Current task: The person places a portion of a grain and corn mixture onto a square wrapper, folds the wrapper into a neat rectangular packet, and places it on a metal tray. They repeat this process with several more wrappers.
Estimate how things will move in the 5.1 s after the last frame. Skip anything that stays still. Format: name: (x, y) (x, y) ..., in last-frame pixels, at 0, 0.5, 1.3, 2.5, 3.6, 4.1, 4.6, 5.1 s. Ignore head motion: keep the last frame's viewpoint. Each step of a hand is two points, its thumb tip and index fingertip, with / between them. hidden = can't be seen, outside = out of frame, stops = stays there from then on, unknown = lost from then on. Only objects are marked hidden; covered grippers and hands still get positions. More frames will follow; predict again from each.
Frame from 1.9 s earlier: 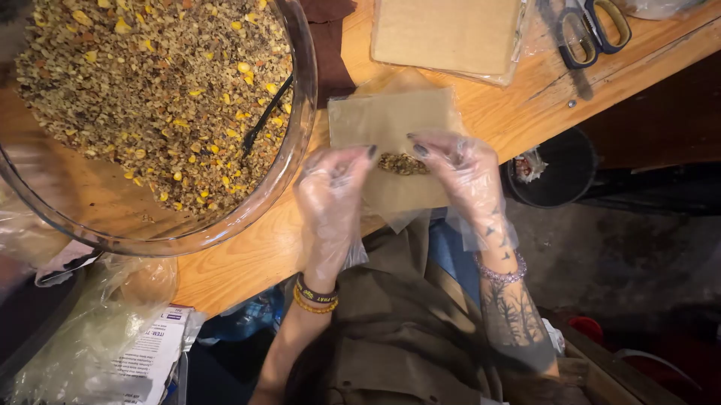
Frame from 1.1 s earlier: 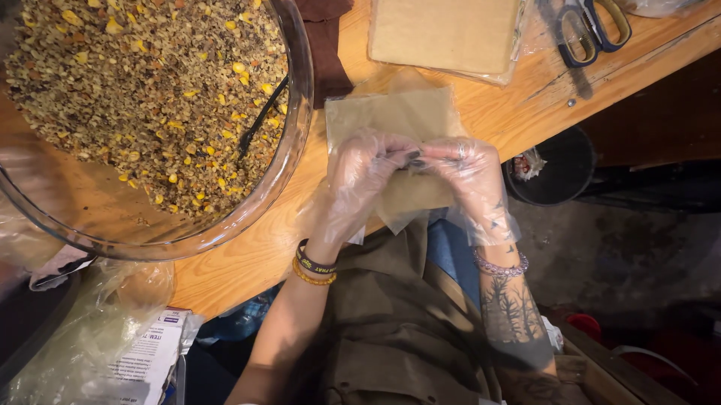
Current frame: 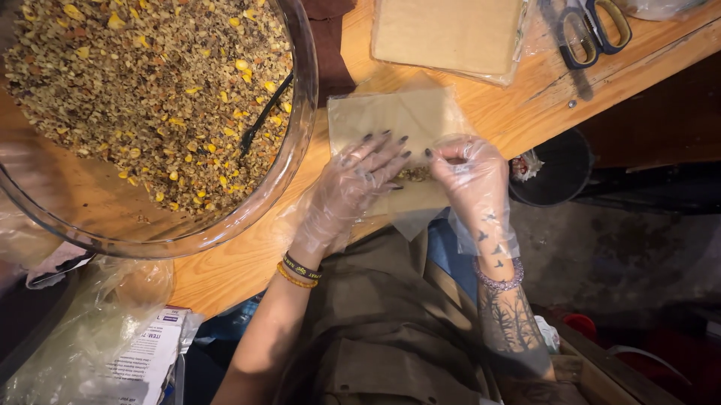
left hand: (400, 186)/(412, 156) (398, 178)/(418, 166) (406, 200)/(420, 165) (409, 213)/(413, 159) (399, 184)/(422, 160) (404, 176)/(419, 160) (389, 169)/(395, 163) (385, 170)/(394, 163)
right hand: (428, 157)/(432, 156) (437, 157)/(437, 142) (428, 202)/(433, 194) (425, 185)/(428, 183) (450, 173)/(445, 163) (426, 177)/(423, 161) (402, 136)/(403, 129) (401, 123)/(398, 120)

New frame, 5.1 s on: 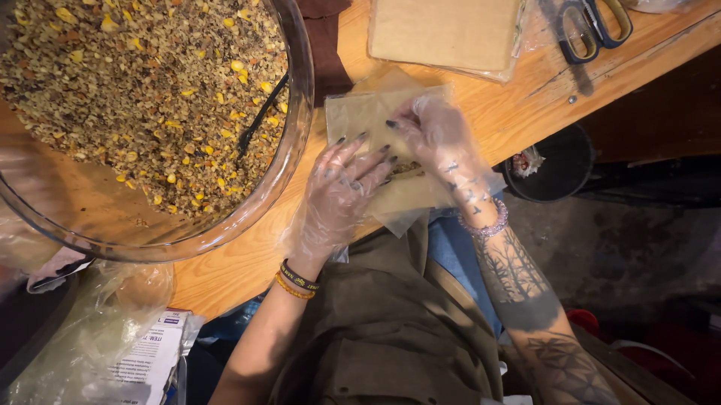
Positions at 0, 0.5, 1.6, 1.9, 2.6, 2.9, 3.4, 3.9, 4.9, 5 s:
left hand: (384, 170)/(393, 163) (366, 206)/(393, 166) (386, 179)/(410, 170) (379, 183)/(408, 172) (371, 182)/(400, 170) (372, 178)/(395, 155) (385, 184)/(398, 166) (379, 211)/(399, 163) (383, 216)/(403, 163) (386, 195)/(404, 162)
right hand: (400, 122)/(396, 119) (377, 122)/(394, 120) (463, 158)/(476, 139) (465, 158)/(476, 151) (400, 147)/(404, 148) (408, 146)/(407, 164) (422, 124)/(422, 99) (434, 112)/(429, 103) (427, 179)/(421, 175) (424, 172)/(421, 172)

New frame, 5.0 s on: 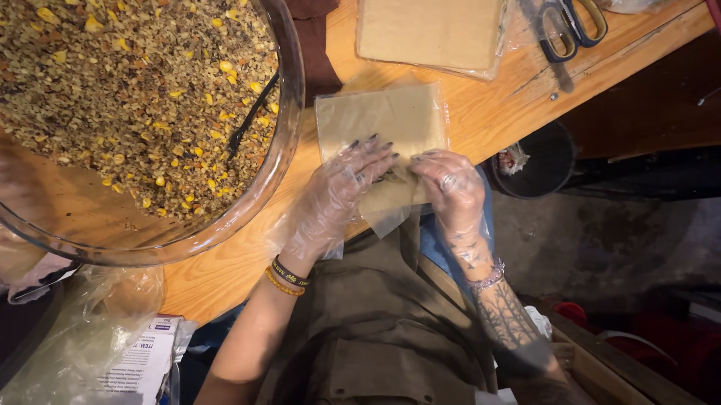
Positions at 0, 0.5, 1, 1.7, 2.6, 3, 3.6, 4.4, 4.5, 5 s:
left hand: (378, 191)/(395, 157) (380, 175)/(375, 175) (376, 201)/(379, 164) (363, 173)/(382, 154) (392, 164)/(377, 158) (373, 170)/(386, 160) (391, 179)/(386, 149) (383, 173)/(400, 163) (381, 170)/(394, 161) (368, 164)/(399, 159)
right hand: (415, 167)/(411, 167) (413, 186)/(413, 183) (403, 196)/(403, 184) (389, 199)/(410, 156) (398, 167)/(409, 153) (402, 168)/(407, 155) (394, 177)/(395, 161) (398, 190)/(399, 159) (398, 187)/(398, 162) (397, 176)/(396, 161)

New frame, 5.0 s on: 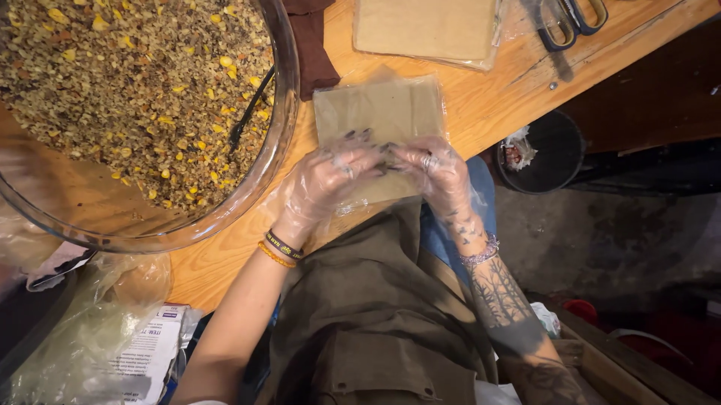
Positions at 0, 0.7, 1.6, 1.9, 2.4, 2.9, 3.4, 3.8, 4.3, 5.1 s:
translucent square wrapper with grain filling: (388, 155) (391, 147) (389, 146) (389, 144) (388, 142) (389, 134) (385, 129) (386, 136) (386, 132) (386, 128)
left hand: (364, 153)/(394, 146) (376, 142)/(376, 143) (381, 162)/(380, 143) (380, 160)/(381, 138) (375, 153)/(372, 136) (379, 138)/(377, 129) (356, 157)/(331, 126) (380, 149)/(379, 132) (376, 126)/(374, 130) (377, 121)/(385, 112)
right hand: (396, 166)/(395, 151) (400, 149)/(415, 142) (383, 157)/(396, 138) (395, 153)/(425, 127) (387, 154)/(407, 129) (401, 147)/(421, 120) (397, 136)/(398, 119) (399, 141)/(395, 127) (398, 144)/(395, 138) (387, 139)/(415, 118)

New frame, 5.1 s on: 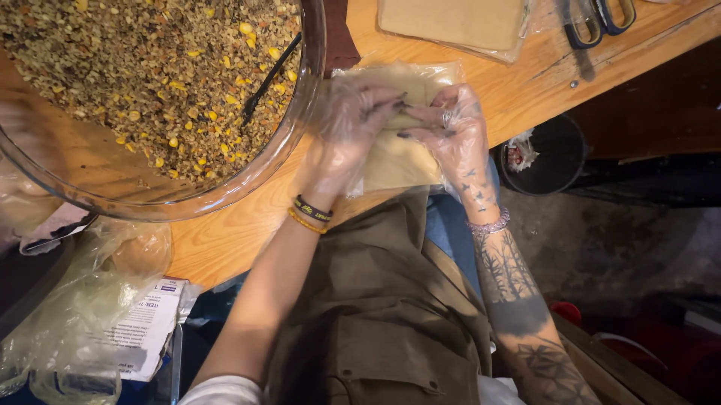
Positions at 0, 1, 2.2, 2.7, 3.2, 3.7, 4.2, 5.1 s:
translucent square wrapper with grain filling: (406, 114) (409, 147) (413, 139) (413, 139) (404, 147) (392, 143) (400, 141) (409, 153)
left hand: (397, 105)/(406, 96) (381, 146)/(386, 127) (378, 121)/(419, 137) (402, 157)/(401, 156) (407, 149)/(415, 142) (378, 108)/(406, 122) (413, 117)/(417, 114) (393, 161)/(416, 167)
right hand: (404, 125)/(436, 105) (400, 154)/(415, 147) (441, 74)/(381, 83) (436, 79)/(395, 74) (401, 161)/(406, 154) (398, 153)/(397, 138) (406, 141)/(410, 133) (423, 85)/(385, 83)

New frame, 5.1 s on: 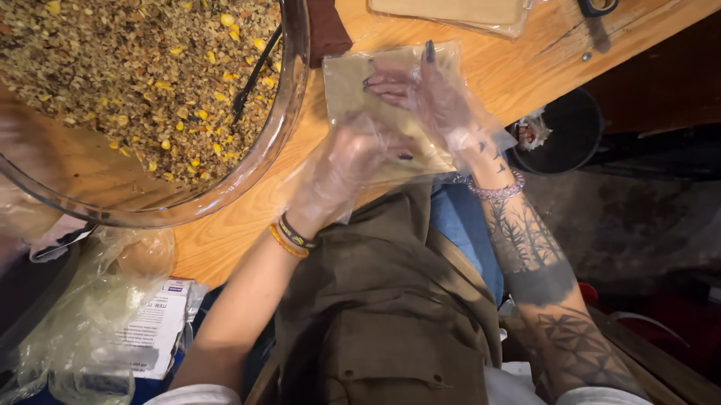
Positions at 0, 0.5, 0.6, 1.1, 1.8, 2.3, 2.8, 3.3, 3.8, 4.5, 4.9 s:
translucent square wrapper with grain filling: (400, 144) (404, 160) (404, 160) (403, 153) (405, 159) (402, 159) (399, 159) (399, 157) (404, 154) (380, 172) (385, 169)
left hand: (382, 155)/(410, 158) (402, 159)/(406, 155) (401, 161)/(403, 158) (401, 153)/(412, 154) (397, 159)/(399, 154) (398, 161)/(396, 162) (393, 166)/(395, 139) (397, 161)/(395, 131) (395, 148)/(389, 119) (313, 119)/(311, 118) (295, 143)/(289, 133)
right hand: (415, 68)/(376, 68) (394, 130)/(428, 66) (388, 125)/(431, 58) (388, 128)/(441, 49) (392, 128)/(444, 48) (392, 129)/(443, 49) (393, 128)/(442, 48) (393, 128)/(440, 49) (398, 129)/(445, 39) (388, 165)/(390, 159) (393, 162)/(393, 157)

